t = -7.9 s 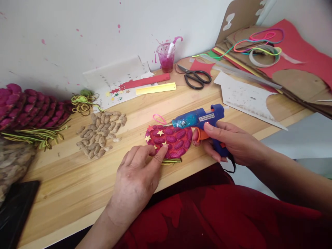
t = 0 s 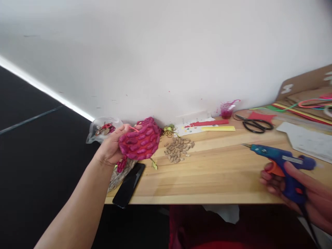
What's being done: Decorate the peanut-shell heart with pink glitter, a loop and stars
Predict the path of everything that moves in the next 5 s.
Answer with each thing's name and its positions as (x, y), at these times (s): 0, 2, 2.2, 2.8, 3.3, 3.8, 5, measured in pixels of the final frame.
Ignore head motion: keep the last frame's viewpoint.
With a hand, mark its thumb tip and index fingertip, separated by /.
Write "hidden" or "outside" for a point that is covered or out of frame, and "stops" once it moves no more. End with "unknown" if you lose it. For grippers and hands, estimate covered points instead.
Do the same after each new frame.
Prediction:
blue hot glue gun: (285, 163) (258, 144) (256, 138) stops
pink peanut-shell heart with loop and tassel: (139, 142) (222, 162) stops
left hand: (129, 126)/(132, 128) (229, 169)/(228, 171) (193, 130)/(193, 132) (194, 125)/(197, 126) (193, 124)/(197, 125) (193, 124)/(198, 122) (196, 122)/(198, 122)
right hand: (276, 163)/(268, 167) (252, 141)/(250, 151) (252, 138)/(246, 146) (254, 140)/(247, 148) (253, 138)/(248, 149) (254, 139)/(246, 148) (253, 139)/(248, 151)

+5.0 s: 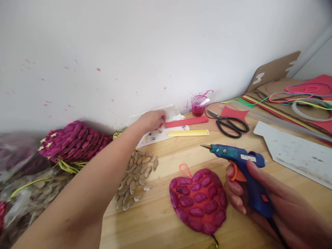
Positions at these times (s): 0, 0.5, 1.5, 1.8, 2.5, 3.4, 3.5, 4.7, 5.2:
blue hot glue gun: (245, 163) (245, 163) (249, 165) (247, 165) (242, 161) (199, 153) (198, 155) (213, 178) (208, 181)
small red star: hidden hidden hidden (163, 123) (181, 163) (181, 183) (182, 186) hidden hidden
left hand: (162, 122)/(165, 121) (160, 122)/(162, 123) (162, 123)/(161, 124) (162, 124)/(161, 125) (183, 168)/(178, 164) (182, 187)/(180, 185) (183, 187)/(180, 187) outside outside
right hand: (240, 161)/(233, 179) (242, 162)/(232, 174) (243, 163)/(239, 180) (241, 163)/(235, 180) (226, 172)/(223, 173) (181, 182)/(181, 162) (180, 182)/(180, 163) (207, 197)/(239, 216) (201, 200)/(233, 214)

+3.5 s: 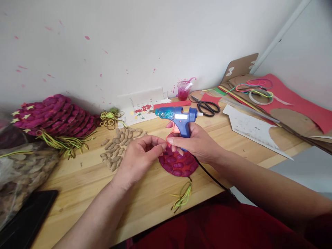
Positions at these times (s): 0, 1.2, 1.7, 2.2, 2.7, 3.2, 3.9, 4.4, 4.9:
blue hot glue gun: (181, 119) (191, 136) (188, 139) (186, 138) (186, 138) (186, 138) (186, 138) (195, 133) (205, 135)
small red star: (168, 143) hidden hidden hidden hidden hidden hidden hidden (161, 146)
left hand: (169, 143)/(166, 147) (188, 184)/(193, 184) (189, 184)/(193, 185) (189, 184)/(193, 184) (188, 183)/(192, 185) (188, 184)/(193, 185) (188, 184)/(193, 184) (182, 172)/(185, 176) (159, 147)/(156, 150)
right hand: (167, 139)/(167, 128) (186, 147)/(205, 157) (182, 149)/(202, 157) (180, 150)/(203, 158) (179, 149)/(203, 158) (179, 149)/(203, 157) (181, 150)/(203, 158) (192, 135)/(193, 150) (202, 137)/(196, 150)

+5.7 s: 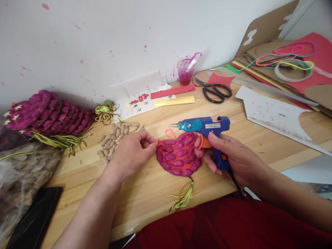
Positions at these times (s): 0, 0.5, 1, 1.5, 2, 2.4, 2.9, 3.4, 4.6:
left hand: (158, 144)/(154, 149) (149, 144)/(157, 142) (149, 148)/(162, 148) (151, 151)/(161, 149) (149, 153)/(162, 149) (152, 153)/(162, 151) (133, 132)/(130, 141) (122, 107)/(127, 107) (122, 113)/(126, 113)

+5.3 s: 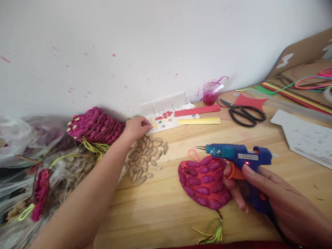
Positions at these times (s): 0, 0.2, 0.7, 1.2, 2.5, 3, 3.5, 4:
blue hot glue gun: (246, 161) (246, 161) (237, 135) (210, 117) (208, 120) (210, 119) (208, 129) (210, 122)
small gold star: (153, 125) (153, 126) (162, 128) (203, 150) (199, 150) (200, 150) (200, 153) (199, 153)
left hand: (151, 127)/(149, 127) (151, 127)/(148, 127) (162, 130)/(155, 132) (189, 143)/(182, 144) (190, 147)/(188, 148) (191, 148)/(188, 148) (195, 150)/(190, 151) (194, 149)/(190, 150)
right hand: (239, 163)/(235, 185) (239, 163)/(235, 185) (219, 148)/(220, 150) (189, 144)/(194, 127) (192, 144)/(194, 130) (194, 143)/(194, 129) (196, 143)/(198, 138) (192, 150)/(195, 132)

